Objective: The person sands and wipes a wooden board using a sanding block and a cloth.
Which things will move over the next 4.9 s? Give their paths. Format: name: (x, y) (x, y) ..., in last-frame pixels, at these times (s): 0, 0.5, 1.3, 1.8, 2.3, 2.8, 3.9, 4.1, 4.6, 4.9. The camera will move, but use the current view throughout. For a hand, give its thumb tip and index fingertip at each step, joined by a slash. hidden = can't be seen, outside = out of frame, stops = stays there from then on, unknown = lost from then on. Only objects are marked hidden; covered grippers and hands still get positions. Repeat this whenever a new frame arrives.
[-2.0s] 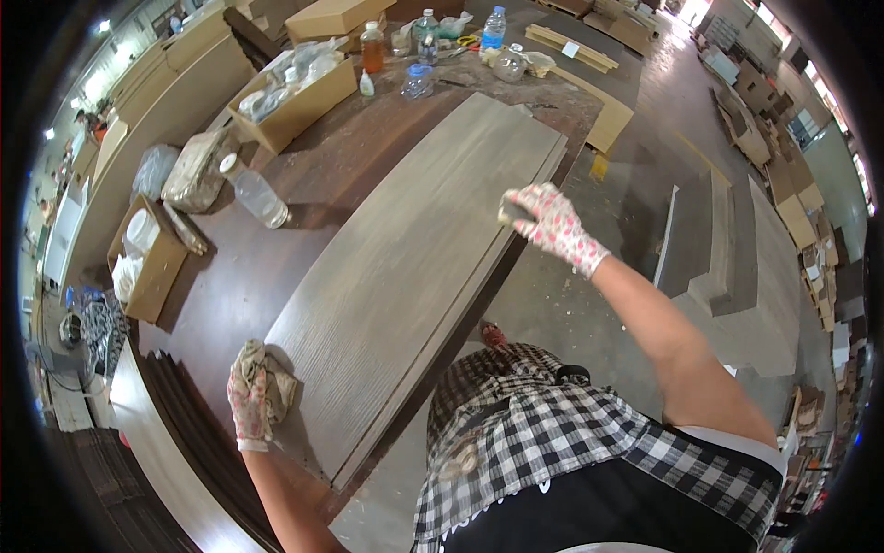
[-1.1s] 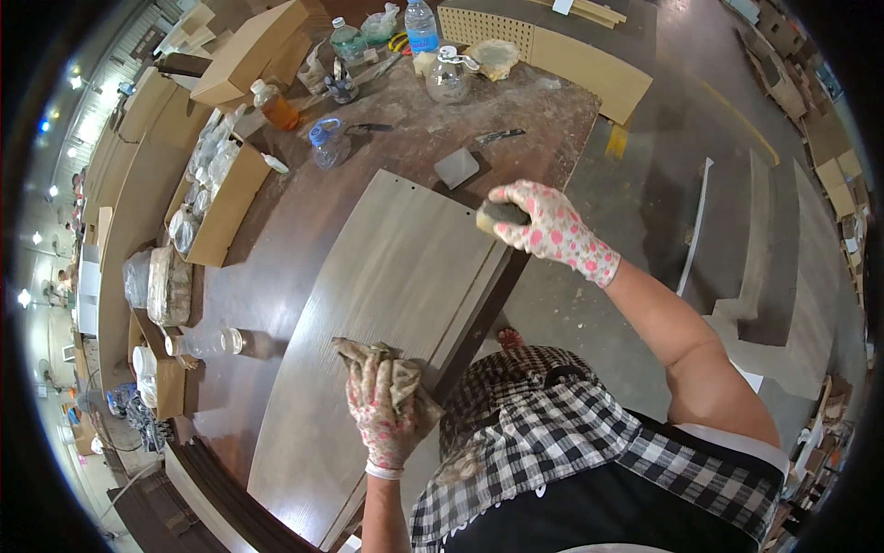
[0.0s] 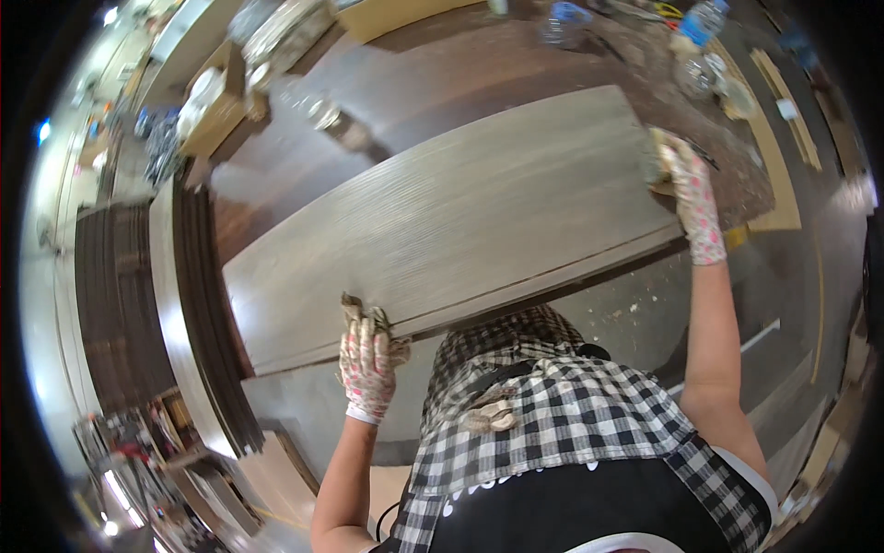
stained beige cloth: (373, 329) (318, 387) (353, 407) (405, 397) (421, 382) (428, 353) (577, 226) (628, 188) (705, 95) (598, 118)
yellow sanding sponge with dark top: (659, 159) (568, 141) (351, 392) (323, 307) (421, 172) (497, 132) (665, 80) (720, 78) (742, 116) (748, 121)
left hand: (386, 351)/(383, 330) (318, 389)/(296, 374) (341, 410)/(325, 401) (406, 407)/(382, 371) (415, 390)/(406, 348) (418, 356)/(414, 318) (555, 220)/(540, 183) (622, 196)/(617, 152) (701, 97)/(703, 79) (592, 108)/(600, 100)
right hand: (664, 147)/(655, 136) (570, 147)/(558, 112) (355, 400)/(338, 374) (318, 320)/(313, 289) (421, 193)/(399, 157) (490, 145)/(496, 121) (682, 81)/(686, 77) (715, 81)/(721, 84) (732, 118)/(750, 112) (739, 121)/(753, 114)

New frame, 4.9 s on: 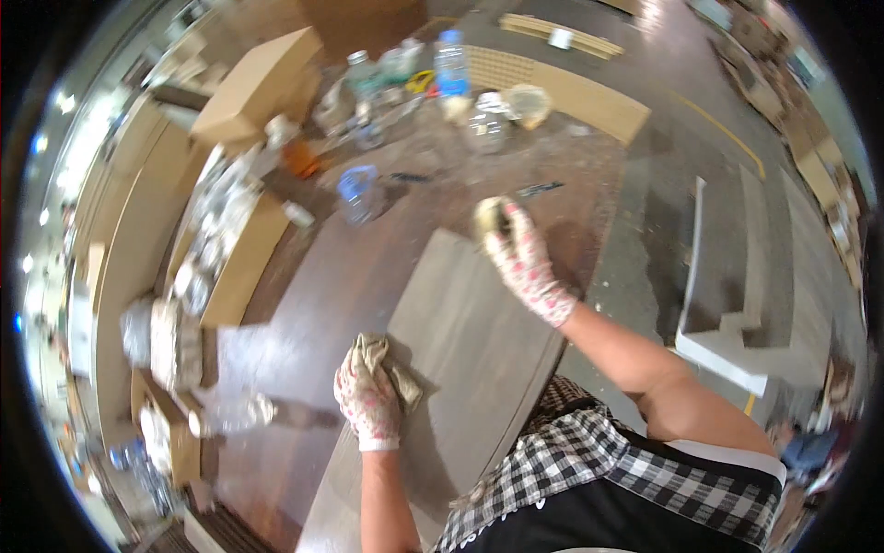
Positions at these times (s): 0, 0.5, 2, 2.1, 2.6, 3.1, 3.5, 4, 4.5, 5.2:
grey wood-grain board: (442, 408) (442, 408) (406, 450) (408, 415) (415, 420) stops
stained beige cloth: (385, 371) outside outside outside (343, 473) (308, 549) (327, 517) (320, 511) (316, 512) (313, 506)
yellow sanding sponge with dark top: (493, 221) (485, 233) (523, 215) (503, 198) (357, 401) (352, 410) (397, 479) (389, 485) stops
thin grey sanding pad: (523, 207) (523, 207) (523, 207) (523, 207) (523, 207) (523, 207) (523, 207) (523, 207) (529, 271) (534, 359)
left hand: (376, 369)/(376, 352) outside outside outside (366, 474)/(355, 466) (314, 540)/(301, 537) (346, 515)/(324, 508) (335, 504)/(319, 497) (329, 507)/(310, 501) (321, 499)/(302, 496)
right hand: (485, 235)/(494, 205) (478, 227)/(488, 200) (544, 190)/(523, 194) (519, 185)/(498, 181) (362, 395)/(344, 370) (360, 408)/(342, 379) (413, 477)/(382, 459) (506, 264)/(504, 247) (472, 285)/(452, 263) (528, 357)/(524, 328)

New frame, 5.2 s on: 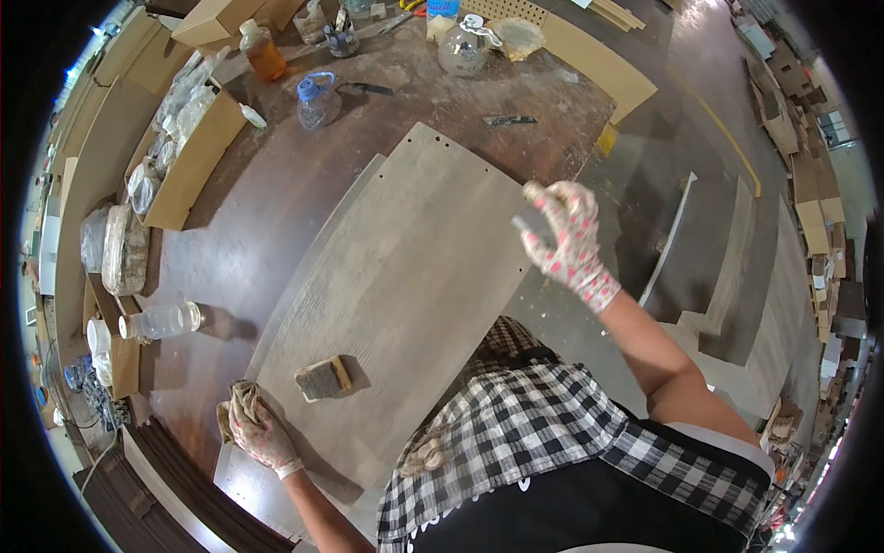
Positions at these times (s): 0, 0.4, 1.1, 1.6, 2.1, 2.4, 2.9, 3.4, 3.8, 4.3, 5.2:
grey wood-grain board: (387, 318) (387, 318) (387, 318) (387, 318) (387, 318) (344, 311) (363, 339) (365, 365) (327, 447) (340, 439) (321, 345)
stained beige cloth: (242, 411) (239, 405) (221, 454) (222, 453) (222, 459) (232, 475) (299, 527) (360, 540) outside (475, 522) (225, 437)
thin grey sanding pad: (532, 225) (491, 302) (312, 507) (365, 442) (492, 260) (575, 175) (464, 413) (461, 442) (408, 486) (491, 381) (483, 395)
left hand: (252, 403)/(232, 396) (250, 407)/(234, 395) (232, 449)/(216, 442) (231, 447)/(215, 439) (227, 455)/(213, 447) (235, 472)/(224, 466) (304, 524)/(296, 516) (366, 534)/(356, 527) outside (470, 514)/(456, 512) (214, 424)/(201, 411)
right hand: (522, 240)/(523, 195) (466, 318)/(469, 281) (331, 514)/(304, 509) (373, 430)/(350, 417) (491, 240)/(513, 211) (565, 171)/(583, 153) (470, 420)/(453, 382) (459, 446)/(446, 416) (401, 494)/(388, 469) (495, 383)/(473, 350) (474, 390)/(490, 362)

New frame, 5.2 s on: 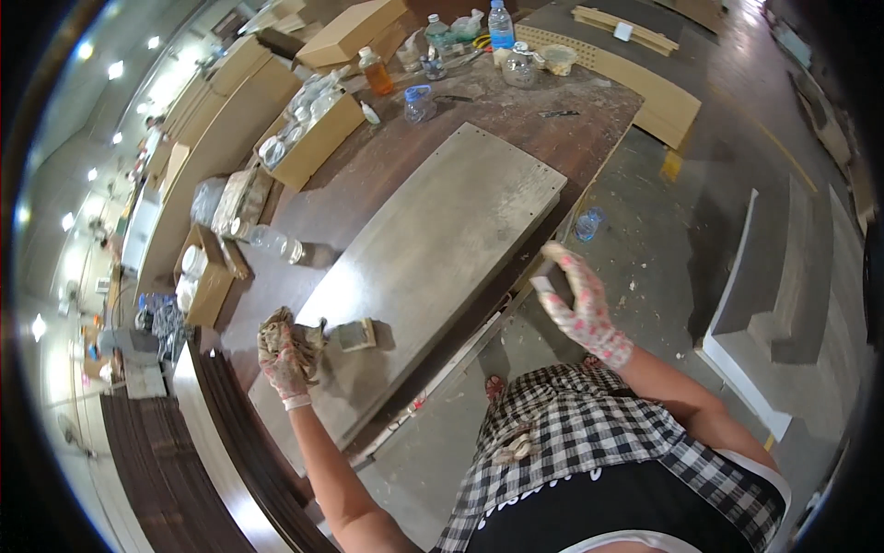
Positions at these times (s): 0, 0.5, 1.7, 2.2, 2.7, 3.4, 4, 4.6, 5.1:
grey wood-grain board: (414, 270) (428, 282) (439, 306) stops
stained beige cloth: (297, 346) (333, 309) (399, 220) (396, 218) (391, 218) (399, 216) (408, 204) (307, 360) (307, 360)
thin grey sanding pad: (550, 281) (513, 228) (584, 151) (598, 136) (546, 220) (556, 172) (457, 358) (434, 398) (343, 498)
left hand: (292, 328)/(284, 315) (346, 303)/(333, 296) (411, 228)/(406, 210) (407, 226)/(403, 210) (403, 226)/(399, 209) (408, 223)/(403, 206) (414, 216)/(410, 197) (320, 361)/(311, 343) (325, 349)/(314, 333)
right hand: (544, 291)/(555, 251) (506, 241)/(515, 203) (564, 179)/(571, 148) (585, 146)/(585, 134) (504, 275)/(509, 224) (541, 196)/(546, 163) (467, 370)/(460, 332) (436, 405)/(426, 371) (383, 500)/(356, 487)

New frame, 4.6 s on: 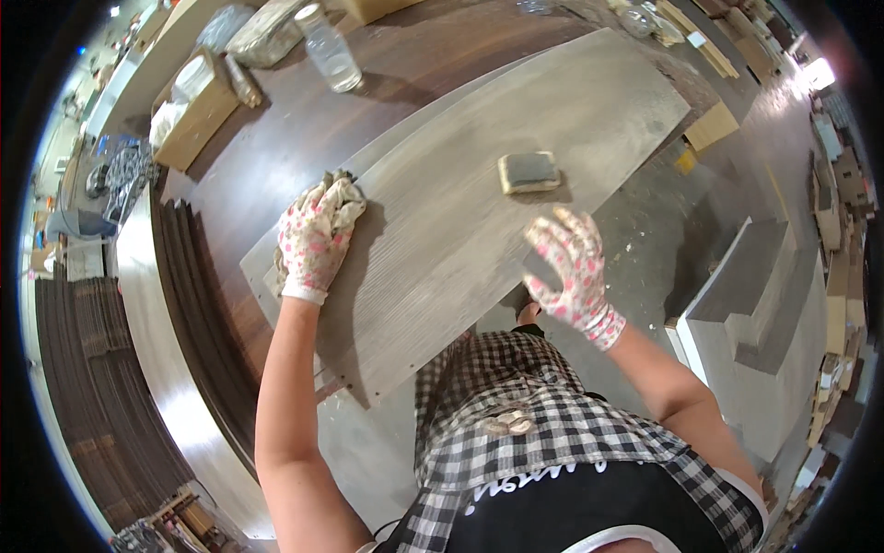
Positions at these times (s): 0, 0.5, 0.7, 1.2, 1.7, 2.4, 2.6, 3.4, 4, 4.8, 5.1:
stained beige cloth: (334, 205) (330, 206) (331, 208) (331, 205) (333, 199) (336, 195) (325, 204) (294, 240) (301, 229) (350, 351) (401, 238)
yellow sanding sponge with dark top: (529, 171) (529, 171) (529, 171) (529, 171) (529, 171) (529, 171) (529, 171) (529, 171) (529, 171) (469, 68) (450, 66)
thin grey sanding pad: (543, 272) (357, 410) (406, 387) (402, 385) (501, 310) (628, 197) (538, 252) (681, 103) (663, 48) hidden hidden
left hand: (354, 208)/(347, 183) (368, 192)/(357, 170) (365, 195)/(353, 171) (363, 184)/(355, 161) (358, 192)/(352, 165) (344, 206)/(339, 181) (340, 206)/(337, 186) (306, 231)/(289, 227) (312, 228)/(295, 213) (384, 335)/(374, 322) (424, 239)/(412, 211)
right hand: (511, 289)/(514, 244) (400, 413)/(367, 394) (421, 396)/(387, 376) (424, 391)/(395, 366) (447, 356)/(438, 315) (592, 204)/(612, 180) (530, 244)/(547, 205) (669, 100)/(678, 95) (549, 176)/(520, 122) (472, 83)/(465, 60) (452, 71)/(445, 53)

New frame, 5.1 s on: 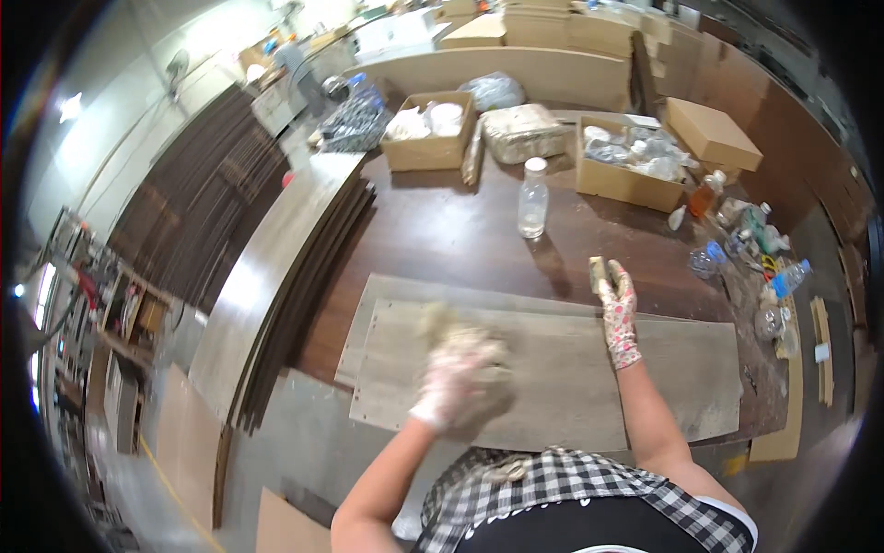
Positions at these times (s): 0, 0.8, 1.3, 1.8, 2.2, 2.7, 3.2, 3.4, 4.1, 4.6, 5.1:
stained beige cloth: (467, 359) (358, 316) (481, 379) (478, 384) (505, 385) (497, 382) (501, 393) (493, 398) (480, 399) (485, 348) (512, 304)
yellow sanding sponge with dark top: (601, 276) (611, 277) (376, 339) (353, 399) (356, 411) (369, 324) (443, 277) (382, 289) (422, 293) (532, 310) (621, 313)
left hand: (478, 373)/(488, 351) (383, 317)/(383, 296) (515, 395)/(524, 374) (508, 387)/(518, 372) (522, 404)/(534, 383) (521, 410)/(537, 388) (517, 425)/(537, 400) (507, 426)/(530, 400) (488, 423)/(514, 402) (479, 375)/(501, 347) (522, 329)/(533, 304)
right hand: (600, 281)/(609, 262) (615, 282)/(621, 261) (402, 345)/(375, 326) (372, 396)/(347, 391) (376, 405)/(352, 401) (390, 326)/(372, 320) (447, 289)/(437, 266) (394, 304)/(388, 279) (433, 309)/(432, 284) (545, 325)/(542, 299) (620, 331)/(619, 308)

